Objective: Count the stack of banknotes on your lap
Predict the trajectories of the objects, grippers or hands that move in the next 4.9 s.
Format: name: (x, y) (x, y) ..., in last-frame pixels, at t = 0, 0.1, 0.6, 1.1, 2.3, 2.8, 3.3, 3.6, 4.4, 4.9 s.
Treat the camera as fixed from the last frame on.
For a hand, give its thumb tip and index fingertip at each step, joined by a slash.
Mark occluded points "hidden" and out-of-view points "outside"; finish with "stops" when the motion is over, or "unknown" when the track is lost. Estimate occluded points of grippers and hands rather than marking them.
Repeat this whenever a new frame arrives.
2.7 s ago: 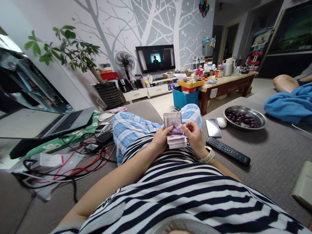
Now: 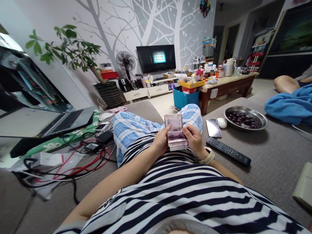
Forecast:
right hand: (183, 128)/(183, 136) (183, 128)/(182, 137) (179, 130)/(183, 132) (182, 126)/(185, 129) (183, 128)/(182, 132) stops

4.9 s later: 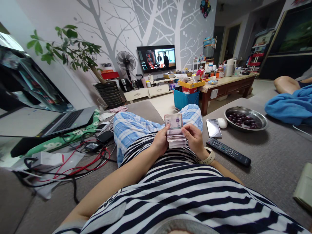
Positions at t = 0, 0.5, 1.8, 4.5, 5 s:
left hand: (171, 124)/(176, 124) (171, 124)/(175, 124) (174, 126)/(176, 127) (170, 122)/(171, 127) unknown

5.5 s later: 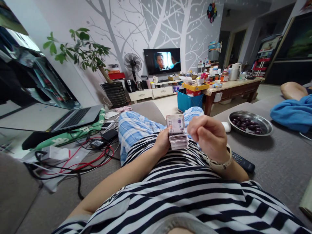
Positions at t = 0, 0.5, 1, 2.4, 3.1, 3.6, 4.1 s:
right hand: (198, 130)/(192, 137) (187, 128)/(189, 133) (186, 129)/(190, 136) (187, 131)/(184, 138) (185, 129)/(190, 137) (186, 130)/(190, 137) (185, 131)/(185, 135)

